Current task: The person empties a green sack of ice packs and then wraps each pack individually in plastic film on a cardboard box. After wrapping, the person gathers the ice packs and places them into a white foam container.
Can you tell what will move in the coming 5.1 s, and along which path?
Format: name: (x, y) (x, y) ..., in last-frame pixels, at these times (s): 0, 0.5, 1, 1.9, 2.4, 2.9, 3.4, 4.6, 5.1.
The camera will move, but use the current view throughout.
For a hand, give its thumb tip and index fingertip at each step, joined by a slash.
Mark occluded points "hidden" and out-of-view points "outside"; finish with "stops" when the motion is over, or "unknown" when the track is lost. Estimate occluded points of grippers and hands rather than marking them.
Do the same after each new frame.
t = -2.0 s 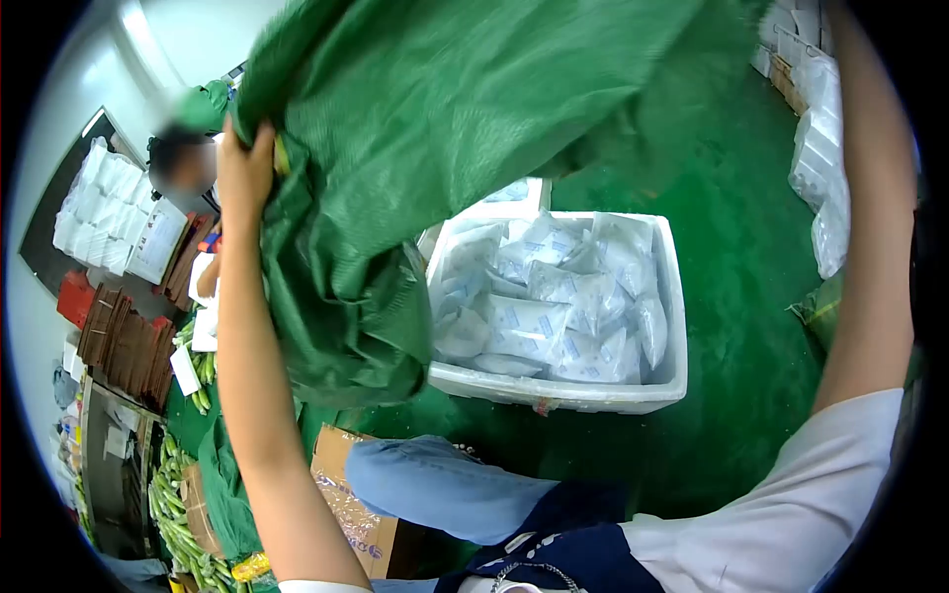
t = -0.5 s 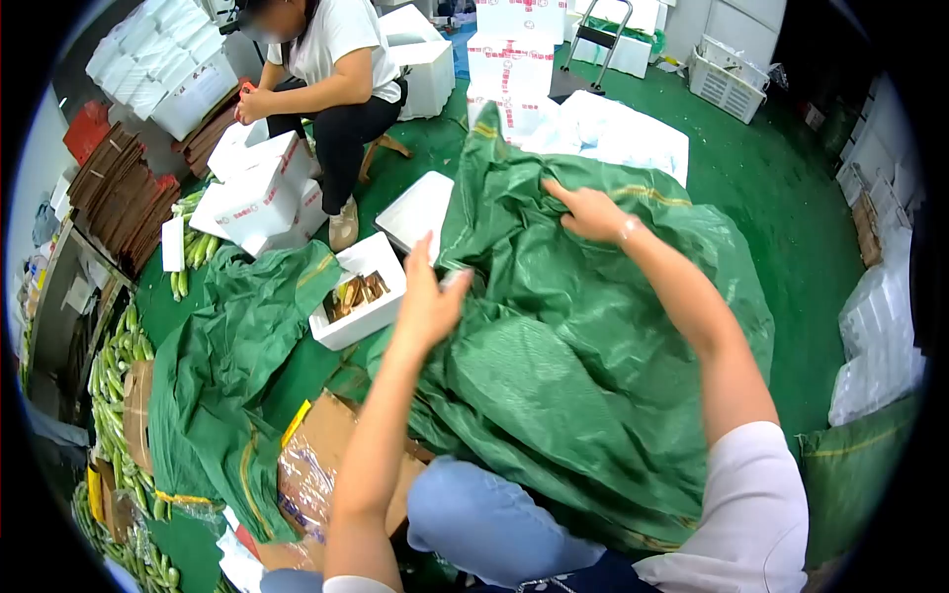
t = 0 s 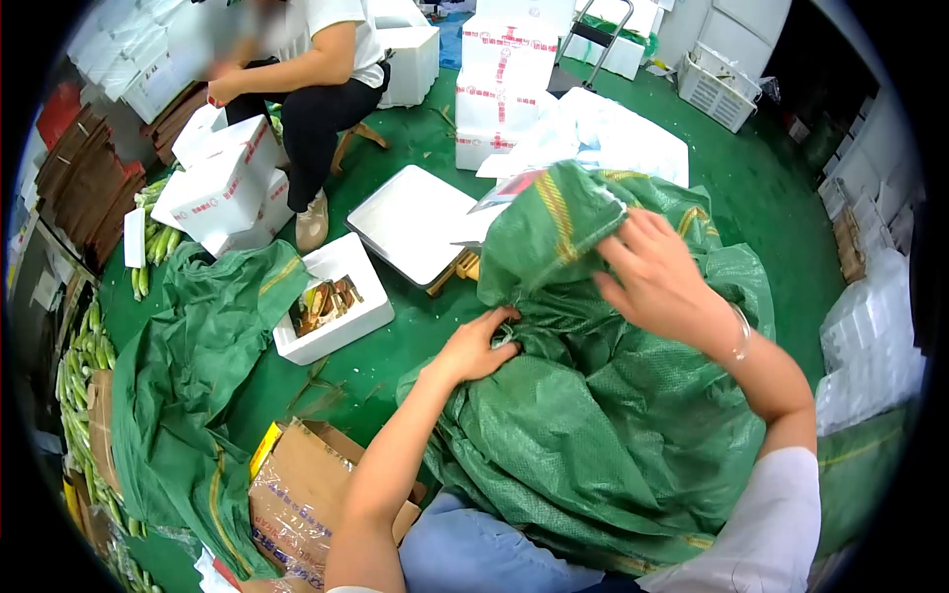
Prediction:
green woven sack with yellow stripe: (601, 385) (608, 368) (609, 382) (573, 396) stops
green woven sack with yellow stripe: (178, 423) (178, 423) (178, 423) (145, 465) outside (150, 362) (650, 100) (600, 199) (600, 159)
left hand: (516, 346)/(516, 316) (479, 342)/(473, 336) (475, 390)/(474, 372) (201, 499)/(180, 508) unknown
right hand: (614, 272)/(604, 241) (524, 261)/(524, 243) (699, 286)/(699, 283) (783, 377)/(785, 359) (209, 490)/(208, 496) unknown

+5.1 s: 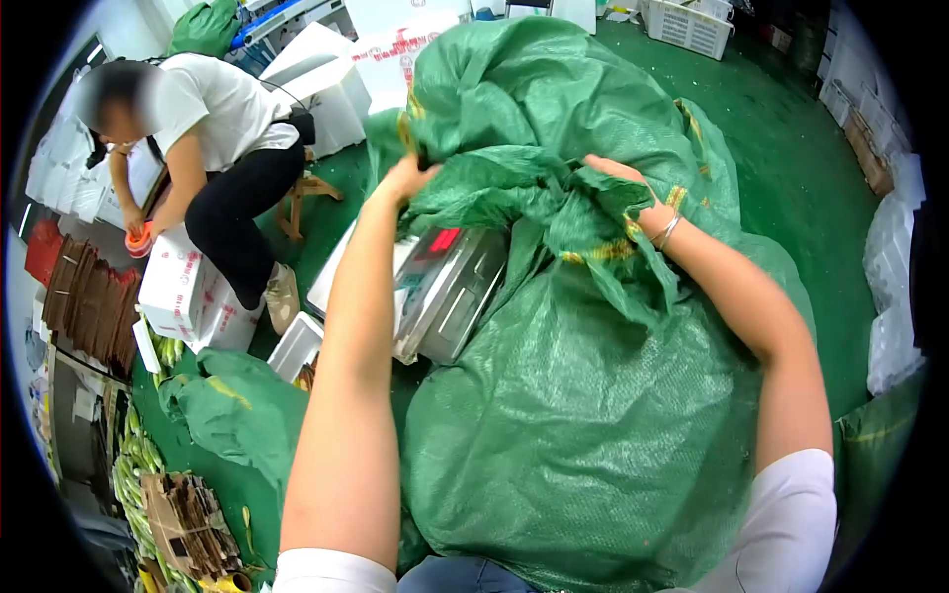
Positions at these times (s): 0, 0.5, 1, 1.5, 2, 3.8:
green woven sack with yellow stripe: (556, 148) (551, 169) (499, 175) (539, 154) (573, 158) (598, 150)
left hand: (428, 167)/(423, 162) (402, 252)/(397, 257) (297, 418)/(305, 410) (285, 519)/(290, 517) (297, 535)/(300, 528) (317, 577)/(315, 569)
right hand: (598, 185)/(587, 173) (598, 277)/(580, 256) (409, 242)/(382, 201) (527, 227)/(508, 209) (520, 170)/(498, 153) (651, 243)/(653, 232)

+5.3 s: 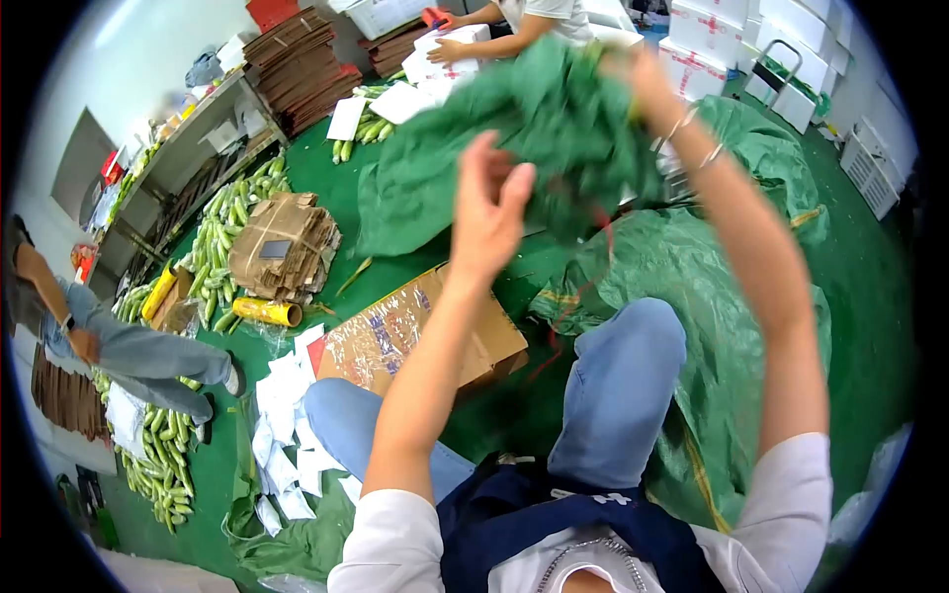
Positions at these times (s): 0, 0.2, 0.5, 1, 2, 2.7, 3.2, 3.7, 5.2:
green woven sack with bright yellow stripe: (504, 141) (588, 138) (858, 191) (746, 358) (705, 323) (724, 310) (729, 330) (557, 318) (557, 318)

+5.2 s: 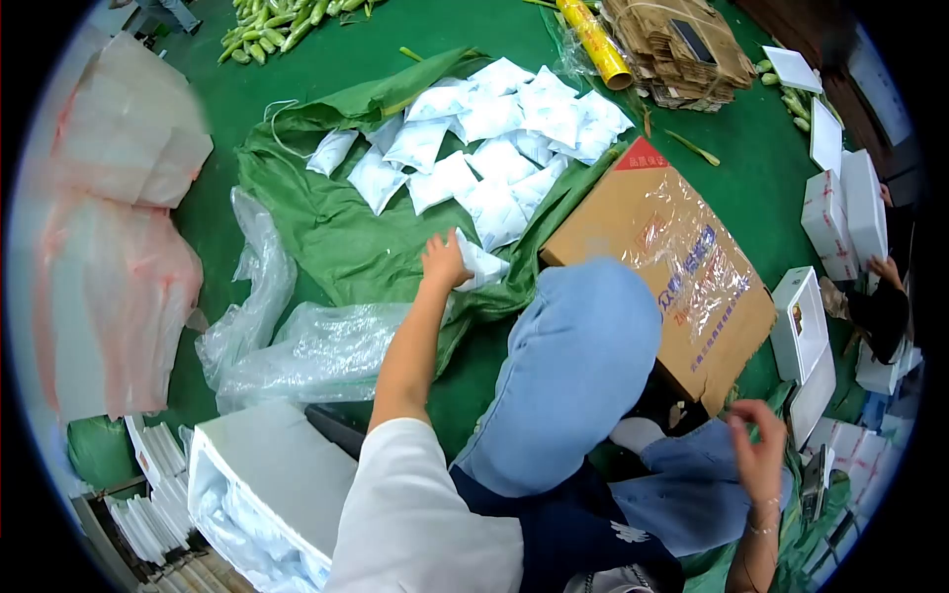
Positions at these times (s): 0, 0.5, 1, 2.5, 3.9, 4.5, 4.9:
white ice pack: (479, 264) (381, 369) (786, 285) (731, 275) (668, 352) (702, 327) (661, 366)
left hand: (466, 271)/(451, 232) (503, 248)/(513, 229) (737, 259)/(782, 219) (705, 278)/(741, 259) (694, 336)/(663, 331) (707, 327)/(714, 285) (670, 366)/(655, 392)
right hand: (738, 422)/(739, 410) (634, 409)/(634, 398) (775, 333)/(814, 321) (699, 313)/(736, 299) (670, 394)/(716, 348) (717, 277)/(691, 276) (677, 324)/(673, 294)

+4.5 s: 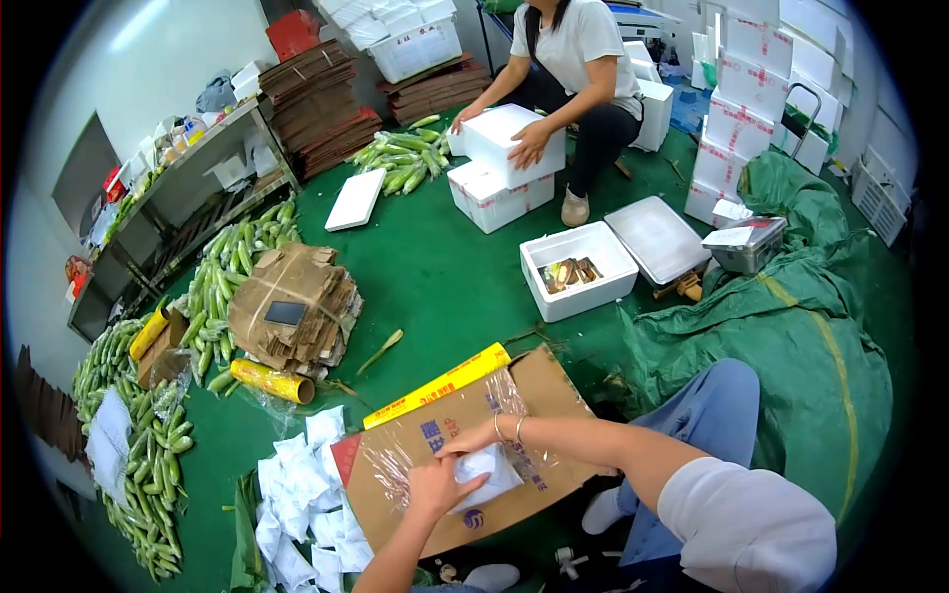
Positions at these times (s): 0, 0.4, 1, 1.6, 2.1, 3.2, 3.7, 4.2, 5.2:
white ice pack: (486, 474) (510, 519) (542, 544) (533, 566) outside hidden hidden hidden hidden
white ice pack: hidden hidden hidden hidden hidden hidden hidden outside (295, 518)
left hand: (484, 475)/(450, 453) (514, 510)/(535, 527) (504, 544)/(553, 542) (518, 539)/(519, 523) outside unknown
right hand: (438, 455)/(441, 465) (472, 500)/(453, 484) (522, 476)/(514, 501) outside outside (400, 544)/(396, 537) (405, 550)/(401, 543) (414, 541)/(410, 533) (457, 531)/(450, 528)

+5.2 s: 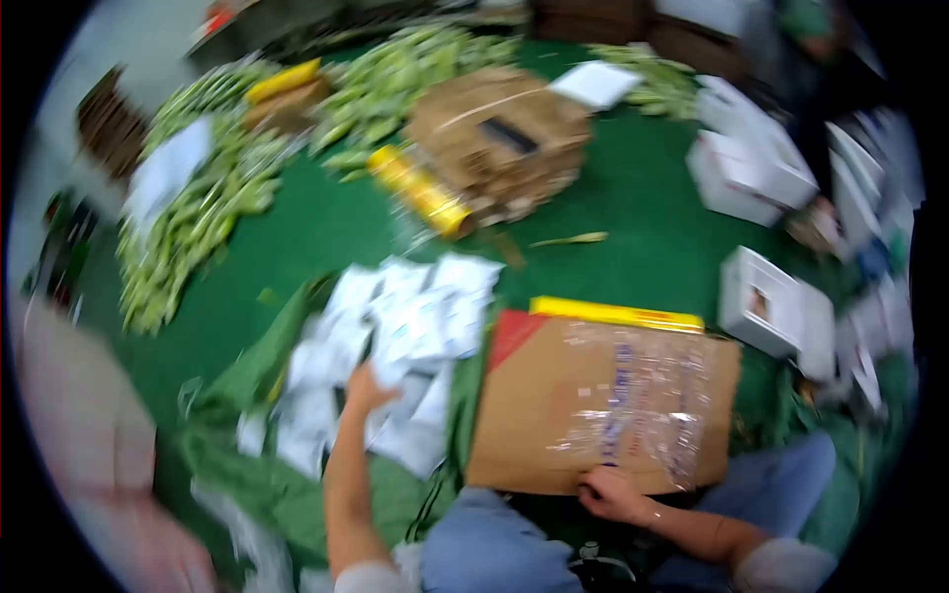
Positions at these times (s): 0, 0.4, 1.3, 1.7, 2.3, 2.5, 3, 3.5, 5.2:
white ice pack: (378, 371) (579, 461) (678, 430) (705, 419) (712, 491) (680, 517) (701, 448) (669, 534) hidden
left hand: (401, 393)/(371, 363) (505, 471)/(501, 414) (610, 419)/(608, 425) (654, 435)/(672, 392) (686, 453)/(663, 452) (640, 462)/(620, 472) (671, 448)/(659, 407) (655, 467)/(646, 488) outside
right hand: (584, 490)/(584, 485) (565, 531)/(598, 433) (650, 458)/(665, 400) (669, 441)/(685, 390) (696, 435)/(694, 418) (667, 525)/(678, 489) (651, 396)/(624, 401) (629, 439)/(609, 417) outside

